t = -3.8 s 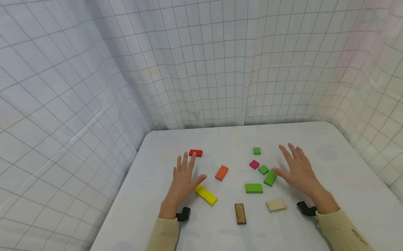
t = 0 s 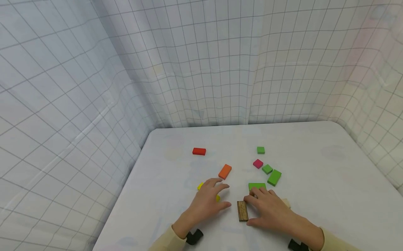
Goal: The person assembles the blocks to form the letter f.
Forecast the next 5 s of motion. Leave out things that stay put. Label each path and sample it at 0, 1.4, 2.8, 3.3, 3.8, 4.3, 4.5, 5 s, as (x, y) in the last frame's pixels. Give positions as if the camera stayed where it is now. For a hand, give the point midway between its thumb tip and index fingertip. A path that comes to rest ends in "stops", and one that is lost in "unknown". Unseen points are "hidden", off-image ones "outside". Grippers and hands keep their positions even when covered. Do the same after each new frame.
long yellow block: (208, 193) (210, 194) (219, 189) (229, 190) (235, 188) (237, 190) stops
left hand: (224, 195) (208, 191) (217, 189) (227, 189) (234, 188) stops

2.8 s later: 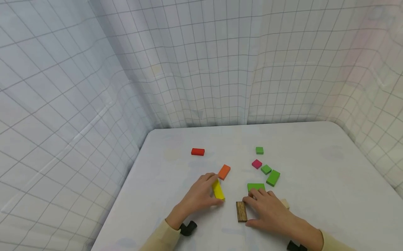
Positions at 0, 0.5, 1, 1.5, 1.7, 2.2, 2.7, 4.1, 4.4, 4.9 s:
long yellow block: (218, 190) (228, 191) (234, 189) (236, 190) stops
left hand: (216, 190) (226, 189) (232, 188) (234, 191) (233, 191) (232, 190) (233, 190) (233, 189) (233, 188) (236, 193)
right hand: (237, 213) (237, 213) (237, 213) (237, 213) (238, 213) (237, 212) (237, 213) (238, 214) (239, 212) (248, 202)

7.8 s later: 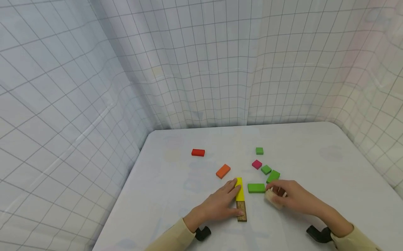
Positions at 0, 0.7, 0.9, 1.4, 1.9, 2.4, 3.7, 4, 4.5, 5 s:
pale wooden block: (273, 198) (267, 187) (264, 183) (259, 175) (249, 171) (242, 168) (238, 168) stops
right hand: (261, 194) (256, 182) (254, 178) (250, 171) (241, 166) (235, 164) (230, 167) stops

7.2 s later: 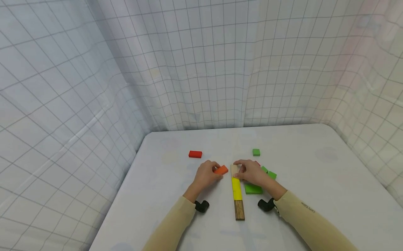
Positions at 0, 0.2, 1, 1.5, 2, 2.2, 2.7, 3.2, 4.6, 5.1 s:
left hand: (215, 172) (215, 171) (216, 169) (218, 169) (218, 169) (218, 169) (218, 168) (210, 161) (193, 153) (191, 154)

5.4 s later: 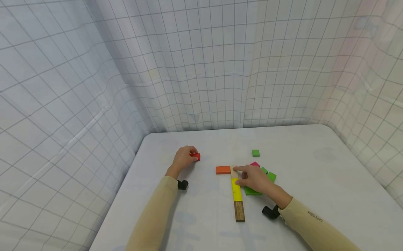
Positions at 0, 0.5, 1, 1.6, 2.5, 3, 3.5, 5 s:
red block: (195, 156) (196, 158) (198, 157) (201, 156) (205, 154) (210, 152) (215, 153) (232, 158)
left hand: (191, 156) (190, 157) (193, 155) (196, 152) (199, 150) (203, 149) (209, 149) (225, 155)

